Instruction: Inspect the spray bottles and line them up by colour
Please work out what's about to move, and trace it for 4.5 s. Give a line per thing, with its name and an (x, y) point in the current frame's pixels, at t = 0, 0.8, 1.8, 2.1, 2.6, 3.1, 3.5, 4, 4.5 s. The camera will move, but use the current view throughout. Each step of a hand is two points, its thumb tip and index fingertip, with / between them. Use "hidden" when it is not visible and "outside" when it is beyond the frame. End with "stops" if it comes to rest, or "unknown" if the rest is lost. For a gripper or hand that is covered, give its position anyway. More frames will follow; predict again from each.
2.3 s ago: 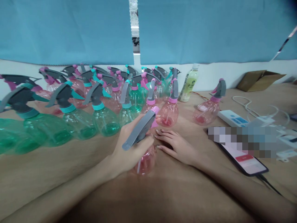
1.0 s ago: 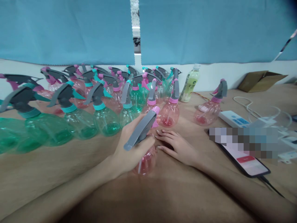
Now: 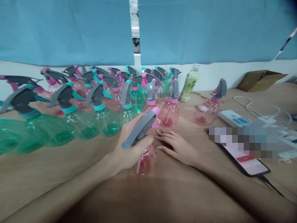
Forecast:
pink spray bottle with grey trigger head: hidden (145, 147) (145, 147) (145, 147) (144, 147) (144, 148) (144, 148) (164, 144) (205, 141)
right hand: (160, 149)/(154, 138) (160, 149)/(154, 138) (160, 148)/(154, 138) (160, 148)/(154, 138) (160, 149)/(155, 138) (160, 149)/(154, 138) (160, 148)/(154, 139) (182, 166)/(176, 137) (197, 156)/(203, 130)

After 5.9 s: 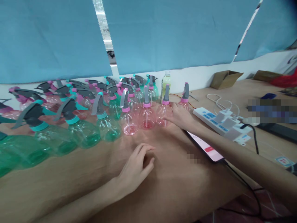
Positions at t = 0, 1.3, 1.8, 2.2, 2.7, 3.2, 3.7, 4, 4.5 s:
pink spray bottle with grey trigger head: (183, 105) hidden (187, 108) (133, 154) (105, 167) (96, 177) (96, 175) (95, 176) (100, 174)
left hand: (150, 160)/(155, 153) (165, 153)/(168, 147) (154, 152)/(155, 145) (144, 152)/(131, 122) (109, 150)/(108, 130) (97, 159)/(102, 152) (100, 158)/(104, 156) (99, 161)/(101, 156) (103, 158)/(102, 158)

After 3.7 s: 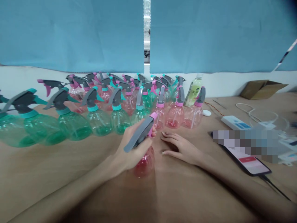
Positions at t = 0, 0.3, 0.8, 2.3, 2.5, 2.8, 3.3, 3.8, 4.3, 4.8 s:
left hand: (150, 138)/(154, 137) (149, 140)/(152, 136) (150, 139)/(149, 139) (149, 139)/(150, 137) stops

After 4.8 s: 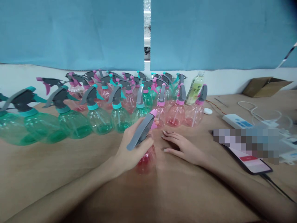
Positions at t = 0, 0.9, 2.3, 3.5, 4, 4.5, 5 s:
left hand: (149, 138)/(148, 135) (150, 139)/(152, 133) (149, 136)/(147, 138) (151, 137)/(151, 133) (150, 136)/(151, 132) (152, 135)/(155, 134) (150, 137)/(154, 131)

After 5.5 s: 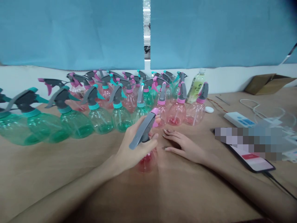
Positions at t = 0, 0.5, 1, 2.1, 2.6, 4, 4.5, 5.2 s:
pink spray bottle with grey trigger head: (146, 147) (145, 147) (145, 147) (146, 144) (160, 141) hidden (210, 111) (210, 111)
left hand: (155, 135)/(154, 129) (154, 141)/(156, 130) (150, 141)/(153, 131) (154, 138)/(156, 123) (189, 135)/(180, 111) (191, 139)/(186, 130) (136, 144)/(137, 138) (17, 133)/outside
right hand: (167, 151)/(162, 136) (167, 151)/(162, 136) (167, 151)/(162, 136) (168, 152)/(163, 137) (186, 182)/(178, 136) unknown

